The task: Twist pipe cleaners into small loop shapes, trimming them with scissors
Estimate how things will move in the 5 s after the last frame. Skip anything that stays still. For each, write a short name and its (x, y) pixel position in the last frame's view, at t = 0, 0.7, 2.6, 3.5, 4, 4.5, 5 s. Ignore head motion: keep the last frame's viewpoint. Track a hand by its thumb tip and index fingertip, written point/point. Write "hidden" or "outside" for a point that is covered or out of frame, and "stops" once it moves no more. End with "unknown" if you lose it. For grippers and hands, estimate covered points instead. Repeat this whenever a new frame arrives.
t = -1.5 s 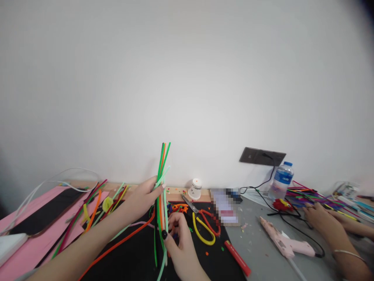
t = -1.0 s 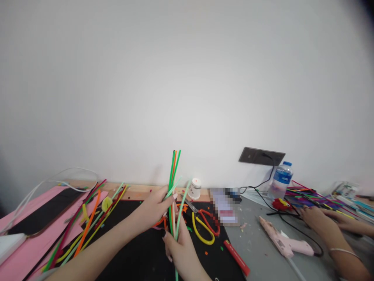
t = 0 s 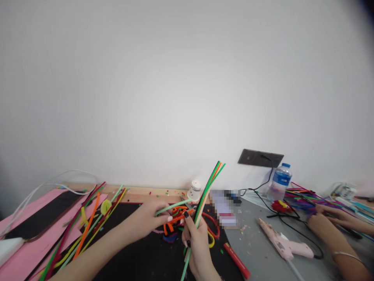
bundle of green, orange, white and black pipe cleaners: (197, 219) (192, 216) hidden (200, 215) (203, 213) (195, 220) (195, 217)
mint green pipe cleaner: (153, 216) (152, 220) (124, 230) (160, 239) (155, 244) (158, 240) (159, 248)
orange pipe cleaner: (140, 243) (142, 242) (127, 237) (158, 245) (157, 244) (159, 244) (160, 249)
left hand: (170, 215)/(170, 218) (166, 222)/(166, 227) (150, 223)/(144, 227) (178, 226)/(174, 240) (170, 227)/(165, 243) (165, 231)/(162, 248) (166, 239)/(160, 256)
right hand: (187, 213)/(188, 218) (177, 220)/(180, 218) unknown

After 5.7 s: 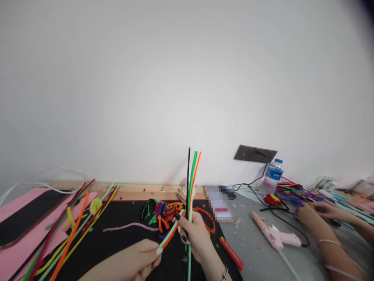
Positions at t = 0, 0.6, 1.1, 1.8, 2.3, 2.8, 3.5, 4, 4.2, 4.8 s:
bundle of green, orange, white and black pipe cleaners: (190, 214) (206, 211) (207, 210) (203, 209) (199, 214) (198, 214) (171, 218) (164, 216) (164, 215) (155, 235)
mint green pipe cleaner: (155, 251) (151, 243) (148, 240) (144, 242) (146, 240) (150, 234) (152, 222) (155, 220) (155, 220) (159, 228)
orange pipe cleaner: (157, 253) (152, 245) (148, 239) (143, 241) (146, 239) (148, 239) (148, 227) (149, 227) (150, 227) (150, 238)
left hand: (163, 245)/(156, 263) (156, 238)/(150, 254) (150, 228)/(147, 257) (135, 245)/(133, 249) (144, 243)/(154, 233) (173, 219)/(168, 229) (159, 186)/(161, 191) (166, 188)/(168, 193) (171, 190)/(172, 195) (181, 218)/(179, 224)
right hand: (178, 214)/(178, 221) (197, 202)/(199, 210) (199, 202)/(199, 209) (194, 203)/(195, 212) (191, 206)/(189, 212) (189, 206)/(188, 208) (167, 222)/(168, 234) (161, 229)/(158, 240) (161, 230)/(157, 245) (192, 204)/(187, 209)

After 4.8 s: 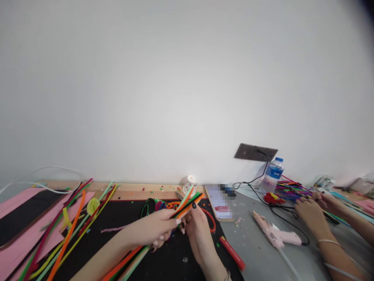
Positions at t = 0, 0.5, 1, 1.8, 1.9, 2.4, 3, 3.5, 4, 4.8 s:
orange pipe cleaner: (149, 240) (152, 239) (157, 240) (157, 241) (157, 241) (157, 240) (157, 238) stops
left hand: (182, 218)/(179, 225) (183, 213)/(182, 229) (184, 211)/(179, 228) (184, 214)/(181, 234) (185, 214)/(182, 234) (183, 212)/(181, 232) (183, 213)/(177, 231) (181, 211)/(174, 226) stops
right hand: (193, 204)/(187, 209) (188, 207)/(189, 215) (184, 210)/(185, 220) (183, 210)/(185, 221) (183, 210)/(185, 220) (184, 209)/(184, 217) stops

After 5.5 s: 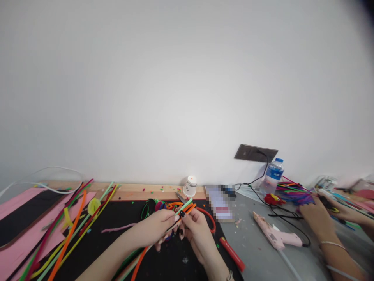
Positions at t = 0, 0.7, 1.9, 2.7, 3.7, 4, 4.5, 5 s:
bundle of green, orange, white and black pipe cleaners: (155, 238) (168, 224) (142, 212) (137, 209) (143, 211) (148, 216) (144, 216) (143, 212)
mint green pipe cleaner: hidden hidden hidden hidden hidden hidden (159, 227) (172, 222)
orange pipe cleaner: (155, 238) (166, 225) (140, 212) (136, 207) (141, 208) (146, 217) (142, 217) (141, 213)
left hand: (183, 215)/(178, 230) (178, 220)/(172, 231) (144, 192)/(142, 208) (144, 193)/(143, 202) (151, 199)/(152, 206) (156, 201)/(156, 213) (153, 201)/(157, 206) (152, 199)/(158, 200)
right hand: (182, 213)/(179, 215) (205, 200)/(201, 202) (178, 221)/(174, 221) (162, 256)/(161, 256) (170, 247)/(165, 230) (161, 271)/(157, 257) (159, 253)/(161, 246) (168, 228)/(172, 227)

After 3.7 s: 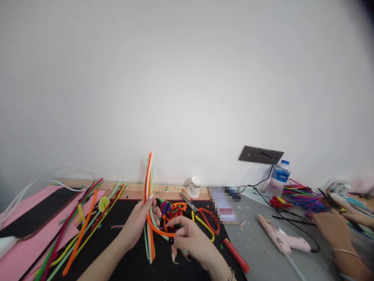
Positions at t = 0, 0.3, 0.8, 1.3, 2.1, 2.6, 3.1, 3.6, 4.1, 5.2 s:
bundle of green, orange, white and black pipe cleaners: (148, 209) (153, 214) (150, 214) (149, 211) (156, 216) (151, 214) (154, 216) (156, 217) stops
mint green pipe cleaner: hidden hidden (164, 225) (176, 221) (162, 214) (172, 211) (167, 217) (160, 213) (162, 210) hidden
orange pipe cleaner: (147, 206) (152, 215) (147, 215) (147, 211) (153, 217) (149, 211) (152, 215) (152, 217) stops
left hand: (156, 198)/(157, 205) (161, 200)/(161, 211) (158, 200)/(162, 205) (157, 198)/(163, 199) (162, 203)/(166, 205) (158, 199)/(164, 194) (160, 201)/(165, 195) (161, 204)/(167, 202) (160, 204)/(165, 201) (162, 202)/(162, 213)
right hand: (174, 245)/(169, 229) (165, 267)/(161, 254) (164, 250)/(165, 244) (172, 226)/(176, 226) (158, 241)/(164, 242) (166, 229)/(172, 234) (167, 233)/(172, 238) (159, 240)/(166, 245) (161, 238)/(167, 243) (162, 241)/(167, 243)

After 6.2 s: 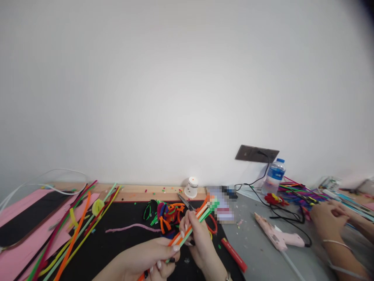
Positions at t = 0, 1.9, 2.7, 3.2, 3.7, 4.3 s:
bundle of green, orange, white and black pipe cleaners: (177, 242) (168, 230) (171, 237) (170, 237) (170, 235) (166, 232)
left hand: (181, 244)/(173, 258) (174, 231)/(168, 241) (179, 237)/(176, 247) (181, 234)/(171, 249) (178, 233)/(170, 246) (175, 228)/(172, 238)
right hand: (187, 211)/(181, 226) (200, 205)/(200, 211) (191, 211)/(191, 220) (194, 210)/(192, 219) (188, 210)/(188, 217) (187, 208)/(189, 217)

